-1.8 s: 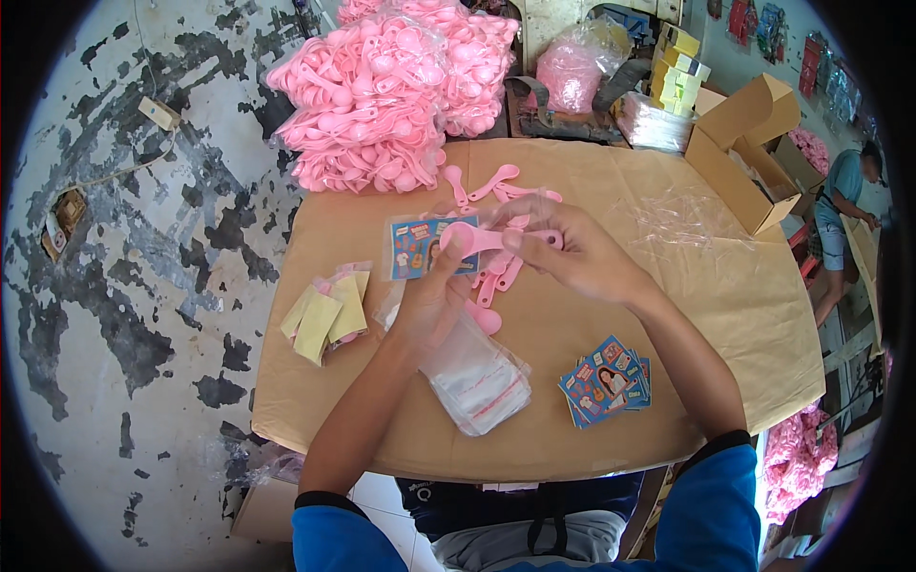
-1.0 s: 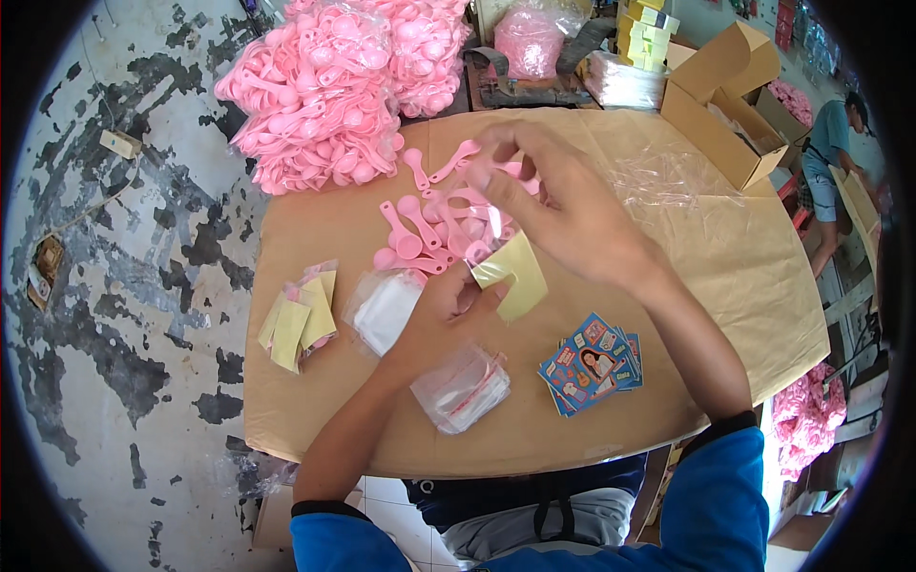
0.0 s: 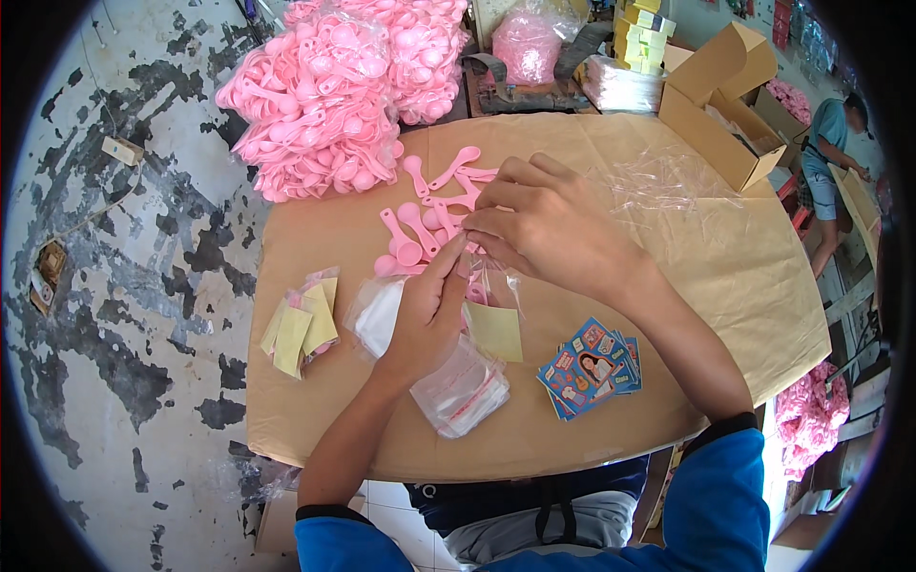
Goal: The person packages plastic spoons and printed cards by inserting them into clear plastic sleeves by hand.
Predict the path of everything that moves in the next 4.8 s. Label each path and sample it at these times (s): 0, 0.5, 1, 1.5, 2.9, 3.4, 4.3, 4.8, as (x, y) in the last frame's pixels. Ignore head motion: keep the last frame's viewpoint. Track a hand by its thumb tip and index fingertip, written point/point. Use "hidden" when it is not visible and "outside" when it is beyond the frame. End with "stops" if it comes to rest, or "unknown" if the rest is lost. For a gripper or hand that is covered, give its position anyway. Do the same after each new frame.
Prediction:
clear plastic sleeve: (492, 303) (495, 298) (509, 276) (478, 273) (474, 295) (477, 298) (497, 297) (459, 278)
blue printed card with yellow back: (495, 332) (497, 325) (516, 303) (484, 291) (473, 305) (477, 307) (499, 306) (460, 288)
pink plastic spoon: (478, 290) (481, 290) (493, 269) (470, 244) (466, 247) (470, 248) hidden hidden
left hand: (464, 263)/(468, 230) (466, 253)/(481, 221) (472, 247)/(490, 242) (443, 235)/(462, 220) (427, 250)/(444, 224) (434, 257)/(454, 242) (470, 282)/(479, 252) (449, 273)/(446, 236)
right hand: (492, 237)/(481, 213) (503, 191)/(507, 187) (620, 134)/(612, 120) (481, 237)/(473, 227) (517, 246)/(496, 248) (523, 238)/(505, 245) (526, 232)/(506, 243) (486, 252)/(468, 230)

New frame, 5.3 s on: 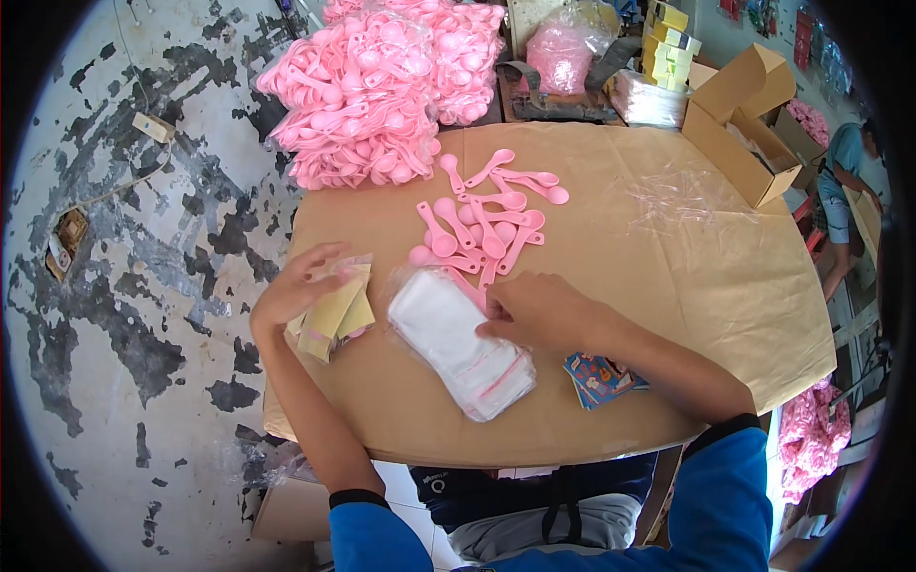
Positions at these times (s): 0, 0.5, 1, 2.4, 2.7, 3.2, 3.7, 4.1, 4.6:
clear plastic sleeve: (461, 340) (482, 278) (501, 234) (431, 233) (417, 233) (399, 233) (424, 228) (465, 242) (424, 251)
blue printed card with yellow back: (598, 378) (598, 378) (598, 378) (604, 362) (564, 260) (511, 222) (495, 251) (460, 238) (410, 253)
left hand: (344, 272)/(348, 247) (443, 287)/(433, 275) (485, 250)/(480, 210) (477, 231)/(493, 230) (456, 225)/(477, 224) (432, 217)/(449, 203) (446, 221)/(465, 212) (482, 238)/(472, 204) (466, 253)/(452, 220)
right hand: (486, 328)/(511, 316) (529, 251)/(531, 261) (558, 208)/(586, 226) (593, 351)/(589, 326) (564, 252)/(566, 249) (526, 220)/(511, 208) (510, 242)/(500, 236) (489, 248)/(477, 241) (499, 219)/(485, 233)

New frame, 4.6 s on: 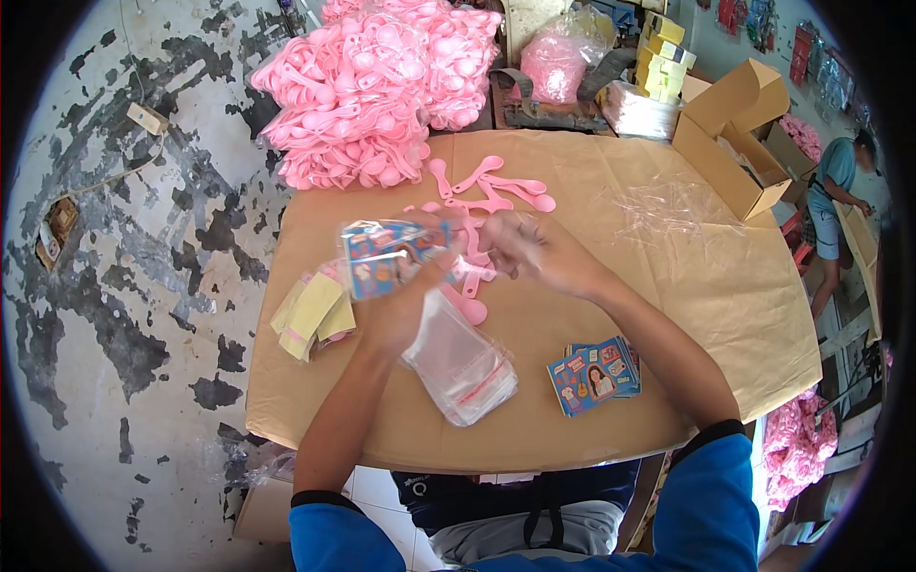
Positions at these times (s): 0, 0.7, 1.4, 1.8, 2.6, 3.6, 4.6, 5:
clear plastic sleeve: (411, 255) (391, 236) (398, 233) (391, 238) (404, 236) (559, 231) (528, 280) (533, 301)
blue printed card with yellow back: (396, 256) (367, 237) (375, 234) (370, 239) (378, 238) (553, 238) (532, 306) (533, 327)
pink plastic spoon: hidden (493, 229) (522, 203) (538, 192) (481, 225) (559, 232) (543, 264) (550, 293)
left hand: (452, 258)/(439, 225) (403, 218)/(389, 193) (389, 219)/(385, 190) (424, 233)/(403, 205) (414, 231)/(394, 190) (427, 216)/(417, 200) (504, 225)/(518, 212) (525, 246)/(539, 236)
right hand: (486, 225)/(472, 239) (527, 248)/(512, 236) (504, 223)/(507, 210) (513, 183)/(514, 197) (500, 204)/(483, 215) (589, 164)/(591, 166) (542, 200)/(535, 183) (536, 225)/(531, 210)

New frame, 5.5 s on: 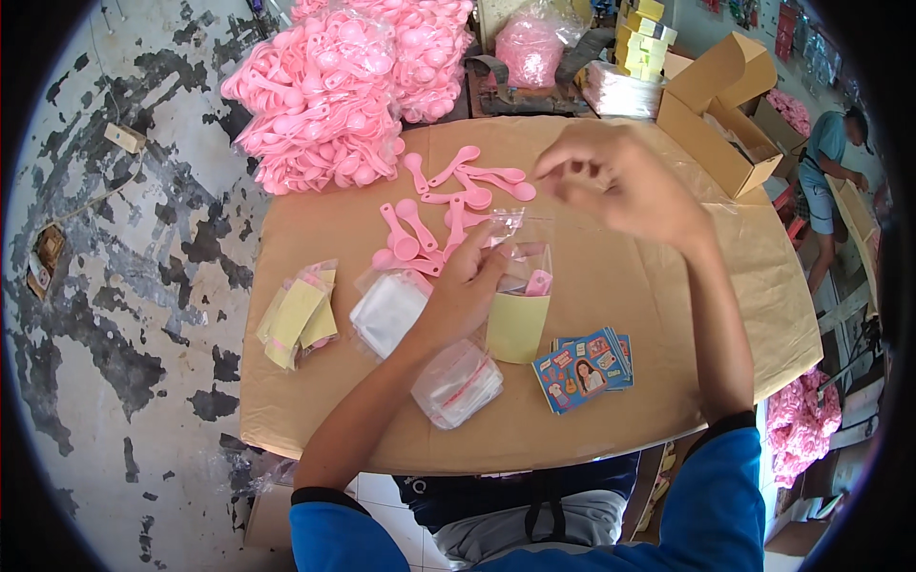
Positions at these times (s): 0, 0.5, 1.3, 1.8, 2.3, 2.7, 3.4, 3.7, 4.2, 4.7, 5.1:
clear plastic sleeve: (521, 290) (520, 300) (515, 264) (509, 258) (505, 244) (503, 256) (506, 275) (507, 275) (495, 269) (266, 299) (318, 363)
blue printed card with yellow back: (517, 327) (516, 332) (515, 293) (511, 283) (511, 273) (508, 279) (506, 287) (508, 286) (496, 281) (265, 307) (317, 367)
pink plastic spoon: (538, 286) (535, 291) (523, 248) (518, 235) (501, 222) (503, 229) (505, 237) (507, 238) (494, 227) (275, 253) hidden
left hand: (513, 243)/(525, 220) (510, 245)/(524, 227) (491, 221)/(510, 220) (491, 210)/(511, 213) (473, 207)/(493, 201) (471, 204)/(494, 190) (478, 226)/(492, 208) (481, 236)/(501, 219) (478, 250)/(468, 241) (257, 254)/(255, 235) (425, 358)/(434, 338)
right hand: (561, 177)/(551, 161) (518, 218)/(517, 209) (624, 139)/(613, 132) (647, 177)/(643, 166) (518, 237)/(516, 227) (514, 228)/(502, 212) (528, 227)/(503, 214) (540, 227)/(511, 222) (560, 200)/(539, 186) (475, 298)/(474, 279) (461, 315)/(472, 308)

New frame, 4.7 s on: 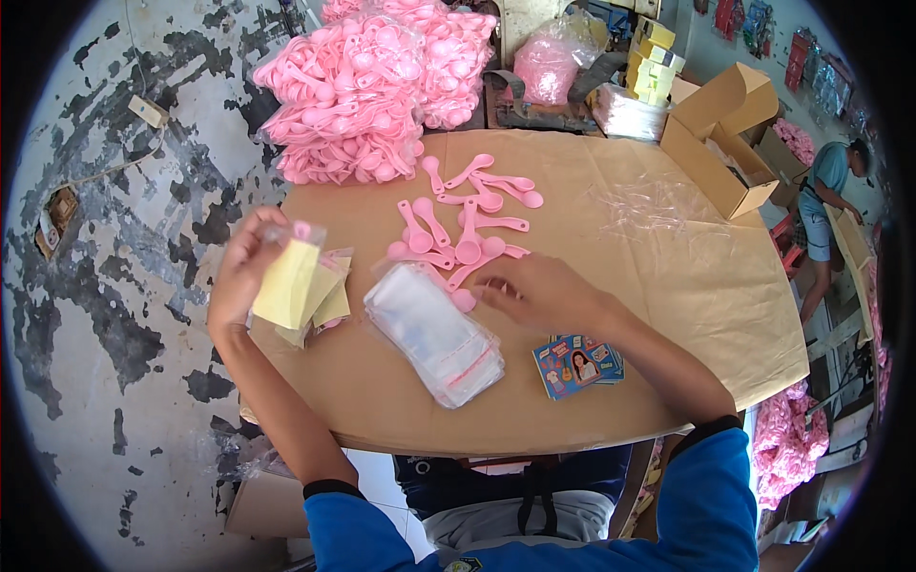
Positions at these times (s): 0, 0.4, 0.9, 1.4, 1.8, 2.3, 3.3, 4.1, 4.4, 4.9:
clear plastic sleeve: (288, 275) (330, 340) stops
blue printed card with yellow back: (285, 283) (329, 345) stops
clear plastic sleeve: (434, 333) (441, 335) (509, 228) (487, 225) (466, 216) (461, 209) (449, 201) (424, 204) (418, 200) (439, 207)
blue printed card with yellow back: (575, 363) (575, 363) (575, 363) (575, 357) (574, 342) (542, 228) (450, 199) (394, 205) (385, 205) (408, 212)
pink plastic spoon: hidden hidden hidden hidden hidden hidden hidden (503, 227) (540, 196) (526, 229)
left hand: (284, 232)/(283, 214) (433, 341)/(441, 325) (522, 230)/(540, 231) (490, 210)/(499, 201) (469, 198)/(484, 197) (476, 194)/(487, 188) (462, 191)/(465, 160) (445, 198)/(428, 170) (425, 190)/(411, 160) (439, 202)/(439, 171)
right hand: (482, 290)/(481, 274) (467, 307)/(477, 302) (540, 236)/(542, 250) (579, 336)/(585, 324) (580, 313)/(576, 304) (563, 224)/(552, 225) (480, 208)/(469, 203) (529, 242)/(534, 233) (568, 193)/(571, 200) (542, 181)/(540, 194)

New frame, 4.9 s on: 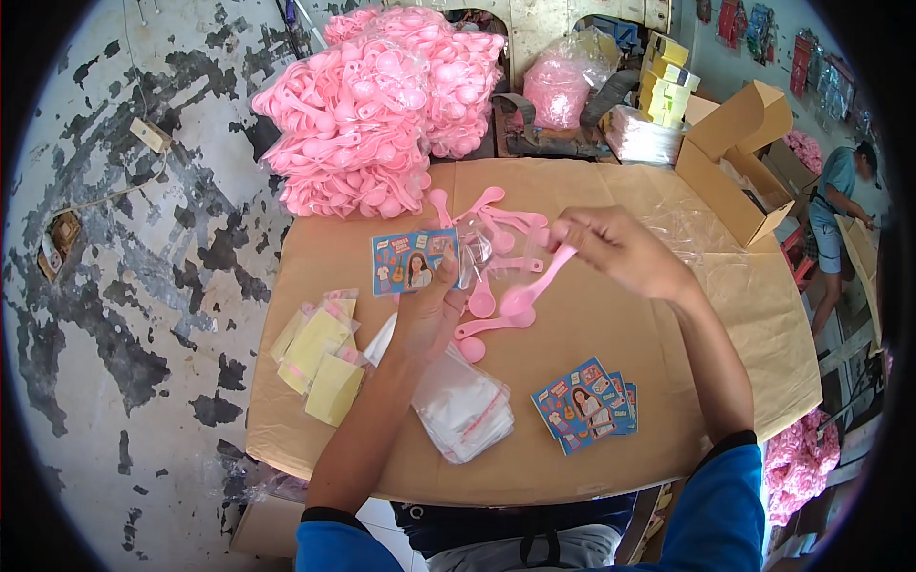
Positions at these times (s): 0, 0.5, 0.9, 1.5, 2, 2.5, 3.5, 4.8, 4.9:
clear plastic sleeve: (447, 259) (433, 253) (452, 254) (617, 176) (550, 287) (530, 300) (530, 327) (508, 309) (506, 306)
blue printed card with yellow back: (414, 262) (399, 259) (407, 260) (577, 183) (540, 299) (538, 320) (530, 352) (513, 335) (511, 333)
pink plastic spoon: (540, 282) (558, 225) (509, 240) (627, 181) (548, 297) (523, 293) (528, 321) (494, 302) (490, 297)
left hand: (446, 252)/(447, 216) (432, 247)/(418, 211) (440, 253)/(428, 219) (426, 226)/(447, 207) (566, 340)/(527, 250) (539, 315)/(535, 280) (510, 301)/(525, 276) (483, 255)/(497, 234) (486, 255)/(501, 242)
right hand: (558, 231)/(555, 242) (598, 195)/(591, 210) (560, 218)/(546, 223) (644, 173)/(647, 168) (566, 233)/(567, 222) (557, 223)/(552, 171) (539, 274)/(542, 257) (685, 190)/(673, 186) (675, 189)/(666, 177)

